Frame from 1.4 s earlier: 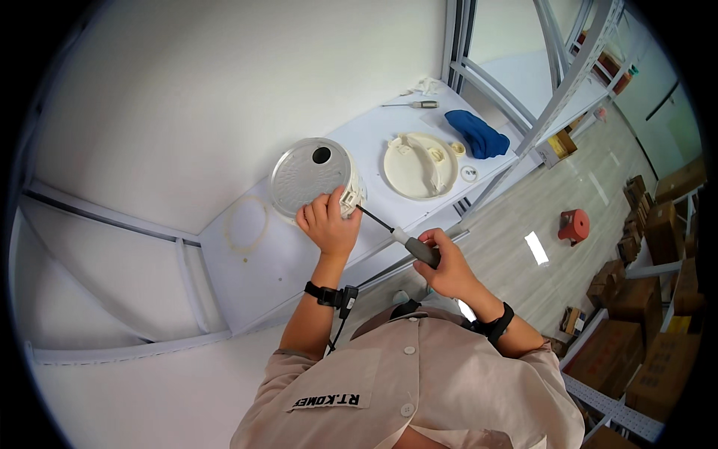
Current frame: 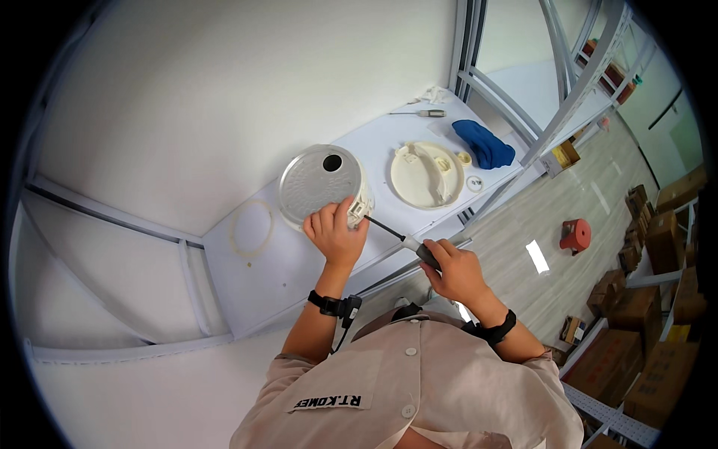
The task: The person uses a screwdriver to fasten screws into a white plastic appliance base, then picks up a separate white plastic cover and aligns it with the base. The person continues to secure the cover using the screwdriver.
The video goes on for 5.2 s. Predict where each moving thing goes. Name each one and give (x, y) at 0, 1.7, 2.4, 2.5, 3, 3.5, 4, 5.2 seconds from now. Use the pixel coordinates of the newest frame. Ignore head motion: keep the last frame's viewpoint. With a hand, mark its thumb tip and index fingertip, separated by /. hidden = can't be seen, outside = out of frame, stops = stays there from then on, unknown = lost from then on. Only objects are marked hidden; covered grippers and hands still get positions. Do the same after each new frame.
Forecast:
grey-handled screwdriver with black shaft: (412, 244) (461, 220) (424, 188) (418, 181) (399, 164) (400, 161) (419, 161) (422, 143)
round white appliance base with metal plate: (322, 186) (342, 196) (349, 200) stops
small metal screw: hidden hidden hidden hidden hidden hidden (352, 197) (379, 211)
left hand: (361, 213)/(351, 199) (372, 235)/(364, 220) (364, 255)/(360, 239) (369, 260)/(361, 240) (370, 224)/(368, 220) (364, 211)/(361, 209) (357, 204)/(351, 198) (379, 220)/(377, 210)
right hand: (422, 264)/(426, 242) (474, 246)/(479, 223) (442, 214)/(442, 187) (438, 206)/(436, 181) (427, 182)/(416, 160) (429, 176)/(416, 153) (448, 160)/(435, 145) (445, 119)/(431, 83)

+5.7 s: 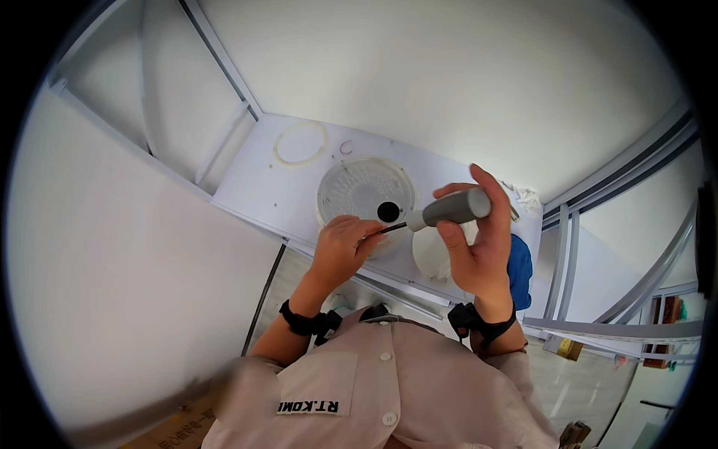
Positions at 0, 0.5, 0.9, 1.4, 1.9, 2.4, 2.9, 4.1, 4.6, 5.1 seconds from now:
grey-handled screwdriver with black shaft: (420, 220) (399, 219) (399, 218) (394, 212) (390, 216) (388, 225) (386, 232) (387, 232) (385, 229) (378, 231)
right hand: (437, 222)/(470, 166) (402, 220)/(421, 165) (390, 225)/(415, 166) (385, 216)/(411, 151) (393, 211)/(399, 165) (395, 222)/(393, 178) (389, 236)/(389, 194) (401, 222)/(404, 190) (385, 238)/(398, 191) (379, 242)/(380, 204)

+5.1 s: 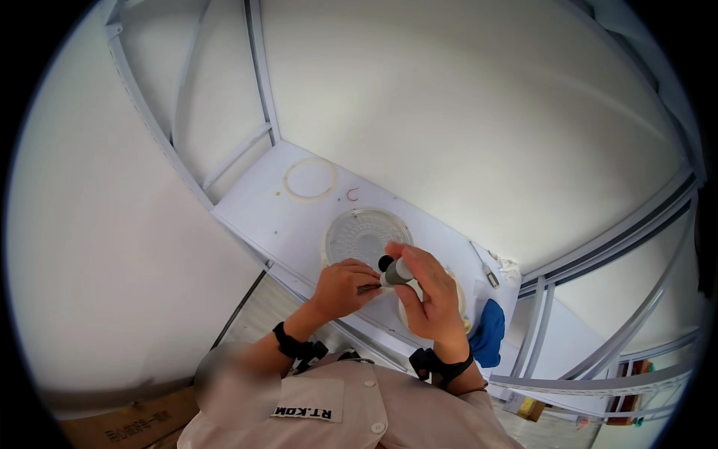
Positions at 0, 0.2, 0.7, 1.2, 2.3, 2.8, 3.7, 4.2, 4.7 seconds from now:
grey-handled screwdriver with black shaft: (388, 277) (405, 270) (393, 271) (391, 273) (393, 271) (397, 271) (393, 264) (405, 266) (412, 269)
left hand: (376, 291)/(377, 283) (377, 290)/(378, 283) (377, 289)/(379, 282) (378, 288)/(378, 283) (379, 290)/(378, 283) (373, 298)/(381, 274) (346, 272)/(346, 271) (350, 257)/(353, 254) (347, 260)/(356, 255)
right hand: (384, 287)/(396, 255) (393, 275)/(411, 246) (388, 273)/(409, 244) (390, 275)/(406, 239) (398, 275)/(410, 237) (400, 275)/(433, 228) (399, 270)/(445, 234) (421, 274)/(485, 256) (434, 277)/(494, 265)

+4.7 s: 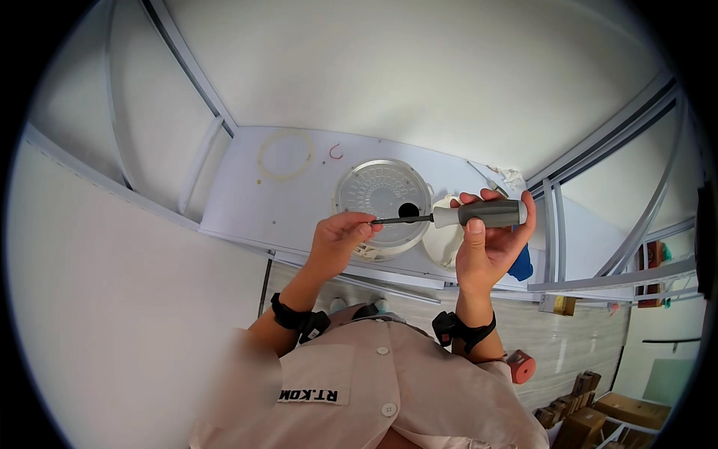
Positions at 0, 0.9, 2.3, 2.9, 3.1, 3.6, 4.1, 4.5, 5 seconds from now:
grey-handled screwdriver with black shaft: (445, 217) (449, 218) (407, 223) (396, 221) (392, 220) (388, 228) (381, 230) stops
left hand: (366, 225)/(372, 218) (364, 233)/(365, 223) (366, 253)/(364, 225) (366, 256)/(366, 232) (367, 256)/(366, 232) (367, 255)/(365, 230) (361, 246)/(360, 238) (360, 255)/(362, 239) (360, 258)/(362, 237)
right hand: (473, 220)/(524, 190) (478, 215)/(514, 192) (414, 228)/(445, 179) (394, 230)/(421, 178) (390, 229)/(419, 178) (376, 231)/(397, 183) (378, 234)/(380, 190) (374, 241)/(379, 186) (377, 234)/(382, 190)

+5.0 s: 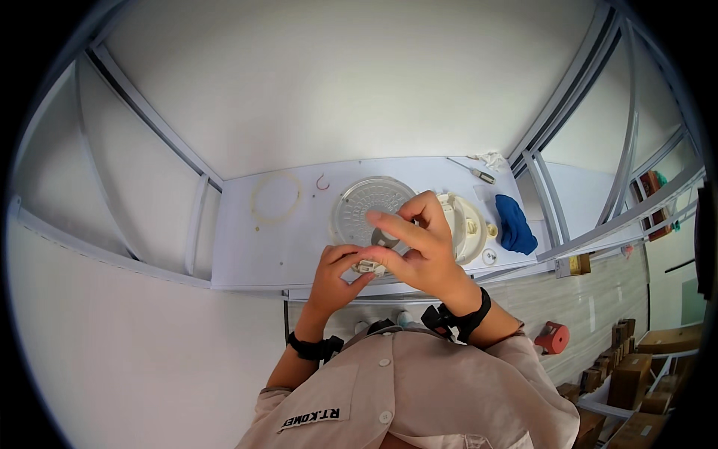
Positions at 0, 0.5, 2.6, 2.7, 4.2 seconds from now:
grey-handled screwdriver with black shaft: (380, 239) (377, 244) (394, 228) (395, 228) (387, 226)
left hand: (370, 275)/(368, 255) (373, 276)/(369, 257) (385, 267)/(374, 249) stops
right hand: (379, 247)/(373, 206) (379, 240)/(374, 204) (393, 237)/(391, 202) (395, 234)/(395, 201) (379, 240)/(390, 197)

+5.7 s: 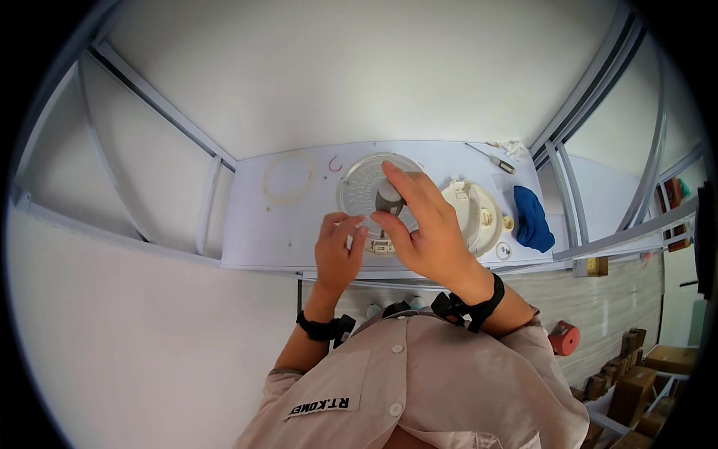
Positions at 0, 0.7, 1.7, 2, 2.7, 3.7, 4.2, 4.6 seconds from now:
grey-handled screwdriver with black shaft: (386, 207) (427, 201) (430, 191) (400, 202) (398, 199) (425, 194) (439, 191) (449, 187)
small metal screw: hidden hidden (348, 219) (314, 213) (351, 220) (380, 231) (387, 219) (395, 213)
left hand: (365, 231)/(359, 217) (357, 213)/(354, 208) (344, 220)/(347, 215) (310, 216)/(316, 210) (351, 226)/(350, 217) (380, 236)/(380, 229) (391, 223)/(386, 215) (399, 218)/(396, 211)
right hand: (373, 221)/(382, 169) (431, 206)/(469, 156) (478, 182)/(494, 149) (437, 194)/(438, 181) (420, 180)/(431, 170) (452, 159)/(458, 154) (470, 163)/(476, 157) (481, 159)/(484, 152)

